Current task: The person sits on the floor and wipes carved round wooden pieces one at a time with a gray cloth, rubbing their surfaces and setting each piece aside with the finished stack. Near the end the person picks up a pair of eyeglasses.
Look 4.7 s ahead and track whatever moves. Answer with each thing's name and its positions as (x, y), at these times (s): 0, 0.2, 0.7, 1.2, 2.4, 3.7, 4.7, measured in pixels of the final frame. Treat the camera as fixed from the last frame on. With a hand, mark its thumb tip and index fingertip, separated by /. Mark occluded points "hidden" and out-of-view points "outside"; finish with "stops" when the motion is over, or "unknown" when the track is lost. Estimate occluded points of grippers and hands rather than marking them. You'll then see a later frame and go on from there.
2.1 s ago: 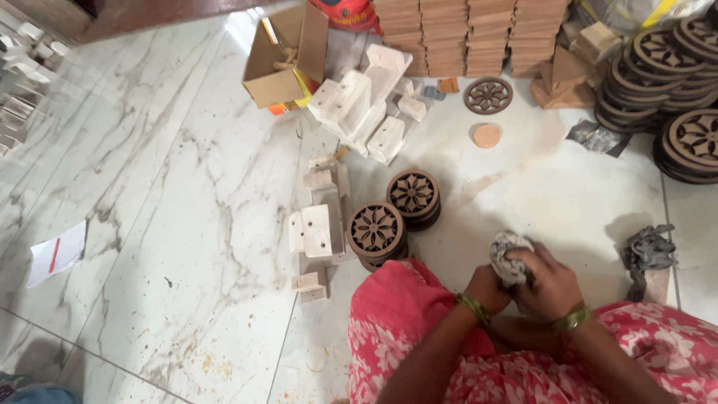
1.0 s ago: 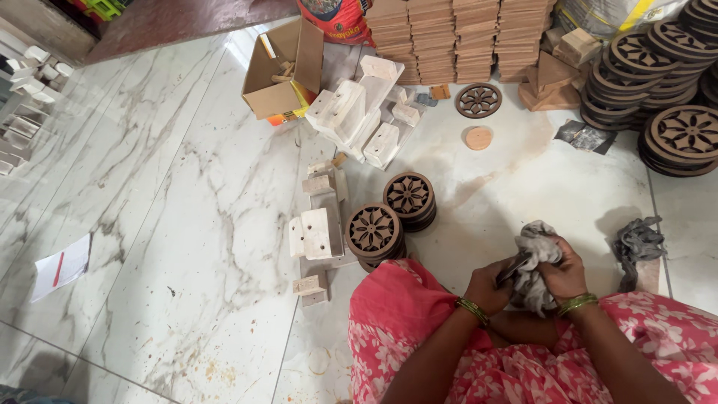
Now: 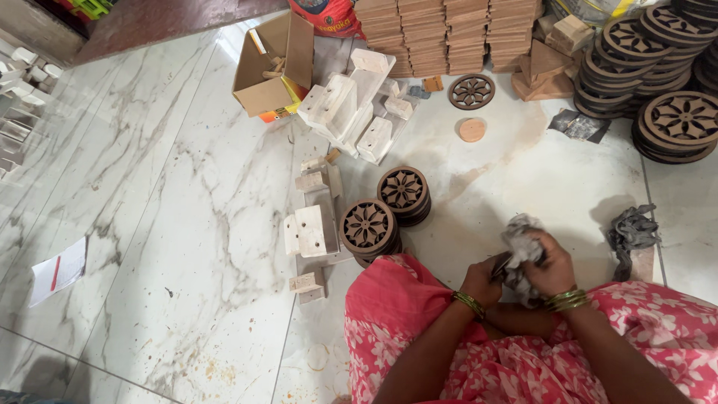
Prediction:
light gray cloth: (521, 251) (531, 256) (523, 249) (496, 260) (488, 256) (496, 251) (508, 266)
carved round wooden piece: (500, 266) (508, 261) (502, 268) hidden (474, 283) (484, 252) (464, 235)
left hand: (499, 277)/(508, 258) (503, 275)/(512, 252) (501, 280)/(512, 258) (498, 284)/(503, 265) (486, 285)/(491, 270) (480, 252)/(486, 240) (469, 239)/(463, 223)
right hand: (524, 259)/(520, 234) (530, 252)/(528, 230) (525, 261)/(523, 235) (511, 277)/(501, 253) (503, 273)/(494, 249) (508, 268)/(504, 242) (523, 267)/(516, 243)

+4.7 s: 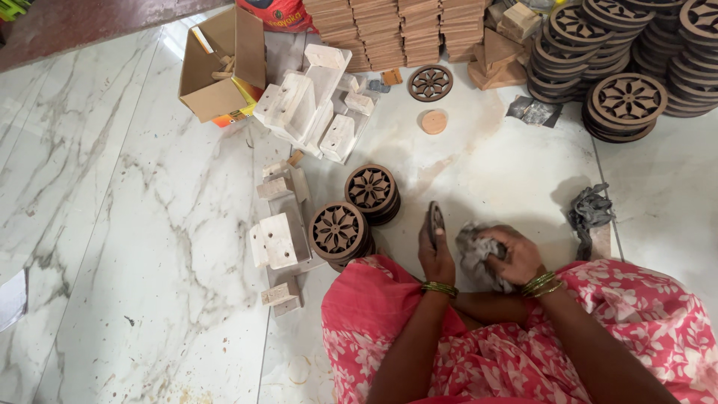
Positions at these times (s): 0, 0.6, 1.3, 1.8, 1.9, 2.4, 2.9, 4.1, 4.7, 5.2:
light gray cloth: (479, 251) (470, 244) (475, 243) (483, 235) (491, 229) (512, 225) (477, 251) (469, 260) (459, 267) (454, 269)
carved round wooden piece: (435, 226) (456, 230) (460, 235) (466, 240) (472, 242) (468, 238) (449, 251) (340, 224) (334, 230) (334, 230)
left hand: (440, 229)/(433, 213) (455, 233)/(461, 218) (448, 235)/(454, 224) (445, 239)/(452, 226) (446, 240)/(453, 228) (436, 240)/(444, 228) (450, 245)/(428, 234) (361, 234)/(315, 209) (382, 224)/(356, 184) (392, 211)/(349, 181)
right hand: (493, 250)/(484, 228) (473, 265)/(469, 229) (481, 252)/(482, 225) (478, 250)/(486, 225) (481, 249)/(488, 224) (496, 226)/(506, 214) (469, 259)/(469, 230) (477, 271)/(468, 245) (467, 282)/(459, 254) (462, 282)/(455, 258)

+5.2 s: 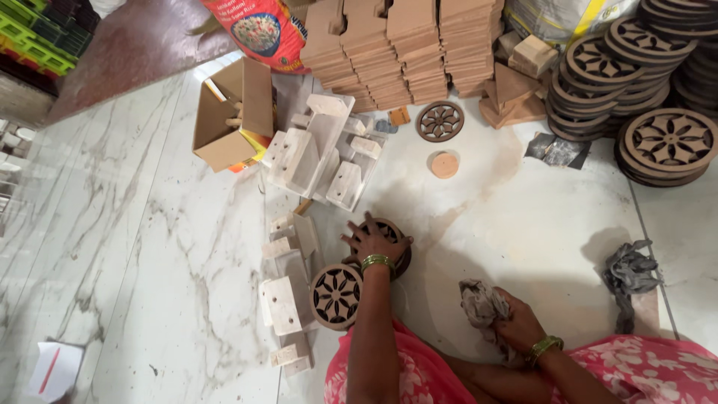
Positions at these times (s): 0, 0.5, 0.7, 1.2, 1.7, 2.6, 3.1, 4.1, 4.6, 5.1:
light gray cloth: (482, 304) (493, 283) (509, 276) (546, 253) (487, 305) (511, 295) (492, 300) (474, 314) (517, 306) (492, 301)
carved round wooden piece: (381, 238) (376, 225) (398, 266) (485, 291) (485, 303) (485, 323) (476, 329) (483, 328) (487, 328) (483, 333)
left hand: (412, 244)/(366, 213) (399, 226)/(369, 196) (382, 255)/(393, 230) (488, 281)/(486, 256) (501, 316)/(509, 301) (497, 317)/(500, 301) (486, 320)/(487, 307) (490, 331)/(496, 317) (490, 327)/(497, 299) (490, 325)/(493, 310)
right hand: (491, 320)/(483, 292) (488, 291)/(491, 261) (500, 275)/(505, 251) (536, 261)/(545, 235) (506, 320)/(497, 294) (519, 306)/(514, 278) (505, 306)/(495, 281) (499, 321)/(489, 297) (523, 301)/(523, 275) (518, 305)/(508, 284)

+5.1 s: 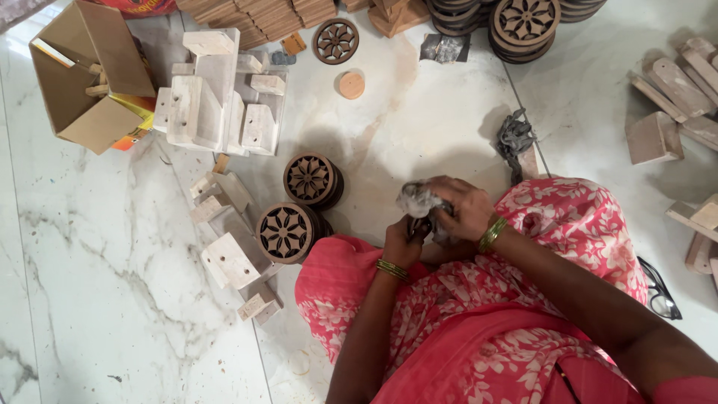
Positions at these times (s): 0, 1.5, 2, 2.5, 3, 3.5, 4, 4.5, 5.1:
light gray cloth: (421, 203) (442, 189) (445, 193) (441, 212) (449, 211) (447, 207) (435, 215) (426, 227) (428, 224)
carved round wooden piece: (418, 227) (414, 205) (417, 214) (423, 227) (419, 221) (414, 214) (406, 210) (399, 183) (388, 214)
left hand: (424, 225)/(424, 212) (411, 219)/(406, 198) (418, 217)/(409, 202) (425, 225)/(422, 210) (422, 222)/(418, 210) (410, 216)/(407, 208) (403, 211)/(398, 206) (395, 186)/(389, 179) (375, 211)/(376, 208)
right hand: (441, 200)/(430, 184) (442, 190)/(441, 177) (444, 192)/(443, 172) (435, 207)/(422, 194) (439, 198)/(430, 188) (448, 179)/(443, 169) (428, 186)/(423, 183) (416, 191)/(414, 196) (415, 201)/(414, 201)

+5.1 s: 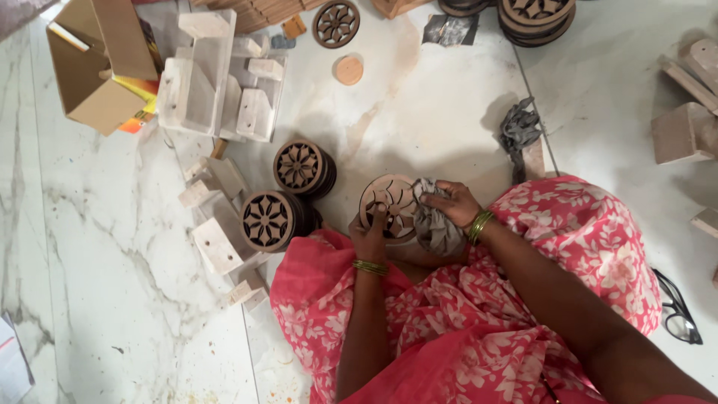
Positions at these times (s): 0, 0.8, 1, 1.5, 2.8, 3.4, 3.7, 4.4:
light gray cloth: (433, 220) (446, 226) (458, 208) (459, 207) (444, 234) (470, 157) (430, 184) (449, 196)
carved round wooden piece: (392, 208) (394, 192) (416, 193) (422, 193) (401, 187) (421, 191) (414, 188) (423, 188)
left hand: (378, 204)/(380, 200) (397, 201)/(390, 193) (416, 202)/(410, 195) (423, 202)/(417, 196) (405, 197)/(391, 187) (414, 186)/(408, 175) (417, 187)/(412, 172) (425, 192)/(419, 175)
right hand: (421, 195)/(420, 195) (436, 197)/(435, 194) (446, 184)/(446, 179) (449, 183)/(456, 176) (434, 215)/(430, 207) (449, 135)/(457, 115) (425, 168)/(412, 150) (445, 170)/(432, 156)

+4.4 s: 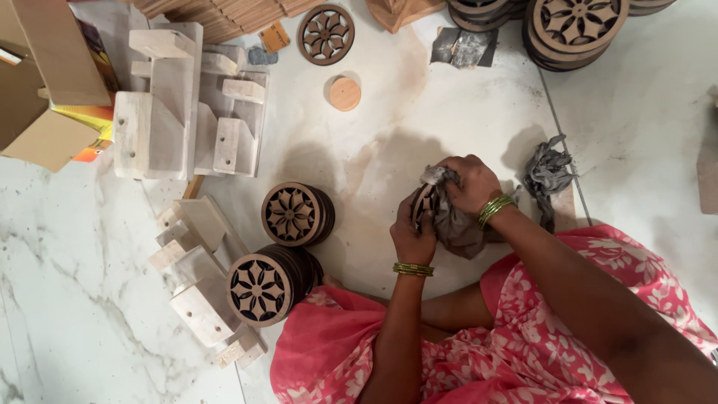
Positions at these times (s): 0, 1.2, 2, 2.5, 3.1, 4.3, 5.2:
light gray cloth: (452, 213) (462, 190) (456, 207) (460, 210) (464, 204) (459, 210) (442, 202)
carved round wooden piece: (424, 206) (432, 187) (429, 196) (428, 195) (435, 194) (427, 196) (425, 213)
left hand: (426, 211)/(419, 193) (435, 197)/(426, 179) (433, 207)/(425, 191) (432, 205)/(423, 189) (437, 203)/(427, 185) (431, 208)/(424, 194) (434, 212)/(430, 200)
right hand: (447, 186)/(432, 171) (453, 163)/(453, 144) (447, 178)/(445, 165) (447, 180)/(444, 167) (450, 176)/(452, 164) (441, 181)/(443, 169) (443, 188)/(432, 180)

